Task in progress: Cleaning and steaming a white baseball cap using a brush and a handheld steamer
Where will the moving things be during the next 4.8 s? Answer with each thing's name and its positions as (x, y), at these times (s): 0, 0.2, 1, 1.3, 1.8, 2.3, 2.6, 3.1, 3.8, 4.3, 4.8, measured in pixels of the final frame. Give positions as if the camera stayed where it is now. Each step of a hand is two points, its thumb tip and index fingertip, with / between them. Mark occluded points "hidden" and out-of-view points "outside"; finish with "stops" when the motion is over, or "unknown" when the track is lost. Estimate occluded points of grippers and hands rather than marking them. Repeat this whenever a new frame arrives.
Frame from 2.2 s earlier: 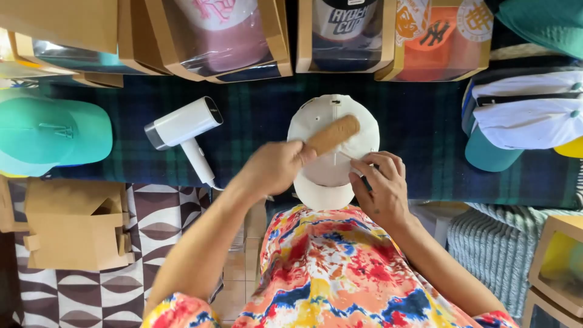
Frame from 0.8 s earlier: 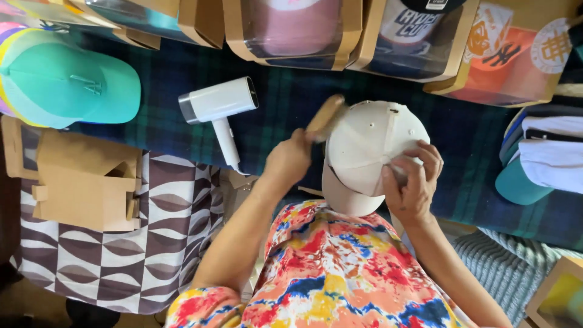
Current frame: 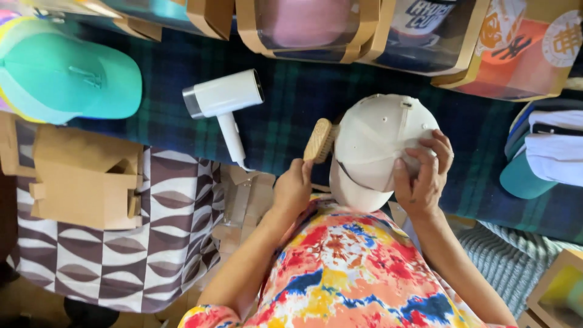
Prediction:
wooden bristle brush: (317, 146) (366, 125) (410, 90) (435, 101) (376, 84) (362, 115) (320, 141) (322, 154) (366, 154) (426, 79) (427, 97)
left hand: (309, 163)/(305, 171) (345, 142)/(338, 139) (393, 98)/(365, 98) (431, 91)/(390, 99) (364, 88)/(337, 98) (345, 141)/(327, 146) (314, 161)/(306, 168) (314, 176)/(312, 183) (366, 184)/(367, 177) (353, 190)/(346, 179) (354, 192)/(335, 179)
right hand: (399, 159)/(411, 152) (400, 158)/(412, 151) (402, 172)/(408, 164) (400, 177)/(404, 168) (400, 174)/(404, 164) (416, 162)/(424, 161) (422, 148)/(431, 132) (427, 150)/(436, 131) (381, 194)/(387, 168) (451, 101)/(450, 87) (457, 107)/(448, 101)

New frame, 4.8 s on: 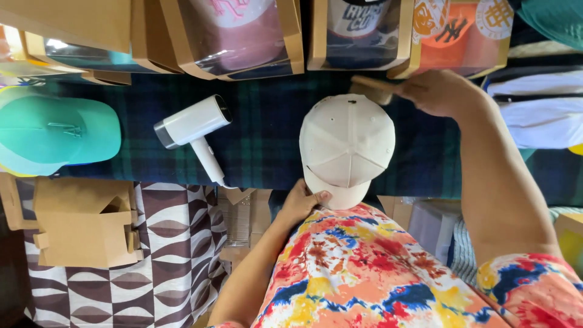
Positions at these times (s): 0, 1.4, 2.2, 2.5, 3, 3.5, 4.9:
wooden bristle brush: (377, 89) (361, 133) (380, 120) (402, 109) (403, 112) (376, 147) (390, 103)
left hand: (328, 192)/(313, 182) (356, 176)/(347, 166) (354, 174)/(347, 164) (353, 176)/(348, 164) (355, 174)/(348, 165) (313, 184)/(293, 167) (313, 189)/(310, 185)
right hand: (405, 93)/(399, 90) (391, 148)/(384, 131) (402, 149)/(397, 131) (419, 123)/(415, 123) (416, 138)/(408, 138) (386, 175)/(390, 175) (413, 118)/(410, 137)

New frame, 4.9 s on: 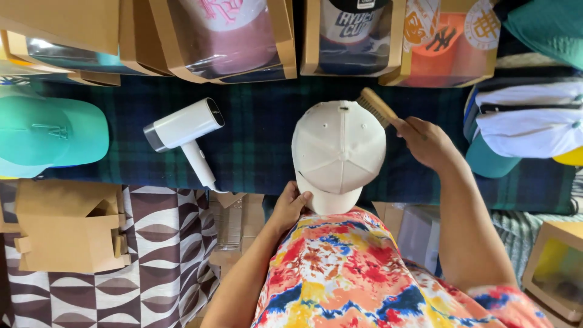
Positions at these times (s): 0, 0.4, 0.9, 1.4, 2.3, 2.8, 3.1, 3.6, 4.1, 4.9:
wooden bristle brush: (381, 108) (408, 102) (345, 143) (334, 89) (276, 141) (277, 132) (353, 97) (279, 164) (285, 160) (322, 160)
left hand: (304, 191)/(302, 188) (297, 179)/(290, 177) (328, 154)/(321, 150) (324, 91)/(307, 105) (269, 158)/(264, 166) (268, 138)/(260, 150) (335, 92)/(316, 112) (276, 184)/(269, 192) (280, 183)/(283, 184) (314, 194)/(292, 173)
right hand: (403, 124)/(400, 142) (418, 130)/(419, 135) (359, 160)/(362, 154) (353, 156)/(361, 151) (357, 153)/(364, 149) (364, 151)/(368, 148) (364, 150)/(369, 148) (376, 143)/(378, 129) (376, 142)/(378, 128) (346, 180)/(351, 171)

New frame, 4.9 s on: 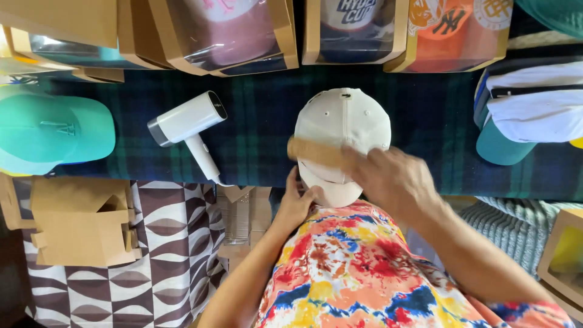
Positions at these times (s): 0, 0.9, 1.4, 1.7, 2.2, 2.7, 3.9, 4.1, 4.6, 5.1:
wooden bristle brush: (324, 153) (376, 130) (400, 134) (333, 186) (318, 185) (408, 192) (327, 196) (409, 160) (431, 140) (365, 172)
left hand: (318, 188)/(296, 168) (314, 181)/(302, 164) (316, 180)/(305, 167) (312, 180)/(303, 169) (297, 176)/(307, 178) (283, 164)/(310, 172) (302, 169)/(307, 173) (300, 170)/(305, 175) (310, 179)/(309, 177) (308, 179)/(308, 179)
right hand: (348, 173)/(354, 163) (392, 153)/(397, 154) (403, 156)/(389, 170) (350, 207)/(364, 206) (333, 203)/(348, 200) (417, 210)/(431, 218) (350, 203)/(349, 197) (421, 180)/(435, 184) (440, 167)/(453, 178) (378, 191)/(380, 187)

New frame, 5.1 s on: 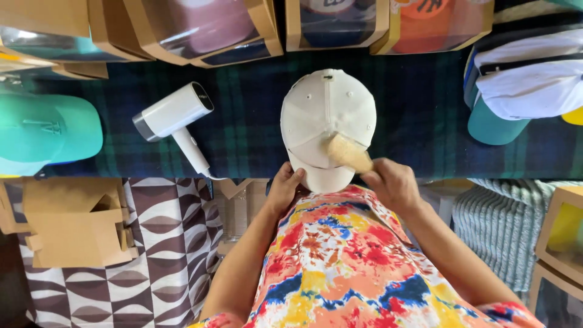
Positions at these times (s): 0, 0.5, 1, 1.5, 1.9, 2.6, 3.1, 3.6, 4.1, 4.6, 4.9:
wooden bristle brush: (353, 156) (388, 103) (386, 110) (315, 153) (300, 156) (213, 130) (388, 97) (377, 88) (391, 96) stops
white handheld steamer: (176, 121) (176, 121) (176, 121) (176, 121) (176, 121) (176, 121) (176, 121) (179, 127) (303, 81) (375, 62) (312, 73)
left hand: (299, 168)/(298, 168) (300, 168)/(300, 169) (297, 168)/(296, 168) (316, 186)/(317, 170) (296, 172)/(296, 174) (223, 154)/(224, 150) (210, 133)/(200, 129) (203, 145)/(191, 142) (276, 106)/(262, 100) (325, 89)/(324, 68) (280, 103)/(269, 79)
right hand: (366, 174)/(369, 170) (398, 126)/(390, 145) (392, 137)/(393, 149) (343, 177)/(349, 169) (362, 121)/(368, 110) (340, 135)/(344, 123) (390, 126)/(395, 124) (384, 107)/(390, 93) (313, 156)/(310, 151) stops

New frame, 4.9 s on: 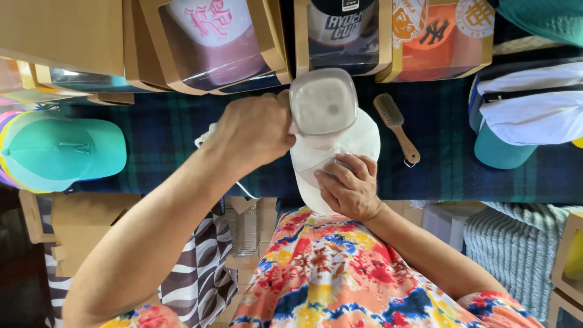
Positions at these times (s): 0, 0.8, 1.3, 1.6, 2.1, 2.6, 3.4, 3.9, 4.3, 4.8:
white handheld steamer: (322, 108) (353, 64) (274, 107) (337, 114) (342, 111) (373, 88) (249, 141) (253, 157) (278, 144) (317, 105)
left hand: (292, 134)/(282, 112) (313, 86)/(314, 86) (267, 133)/(249, 121) (296, 141)/(290, 128) (296, 132)/(295, 112) (324, 100)/(324, 95) (261, 159)/(249, 165) (261, 182)/(254, 165) (275, 163)/(261, 158) (286, 138)/(281, 133)
right hand: (322, 182)/(318, 176) (322, 172)/(322, 165) (328, 187)/(323, 173) (327, 187)/(323, 184) (327, 187)/(323, 184) (328, 186)/(323, 182) (330, 149)/(337, 117) (336, 145)/(338, 116) (341, 142)/(338, 117) (342, 143)/(348, 119)

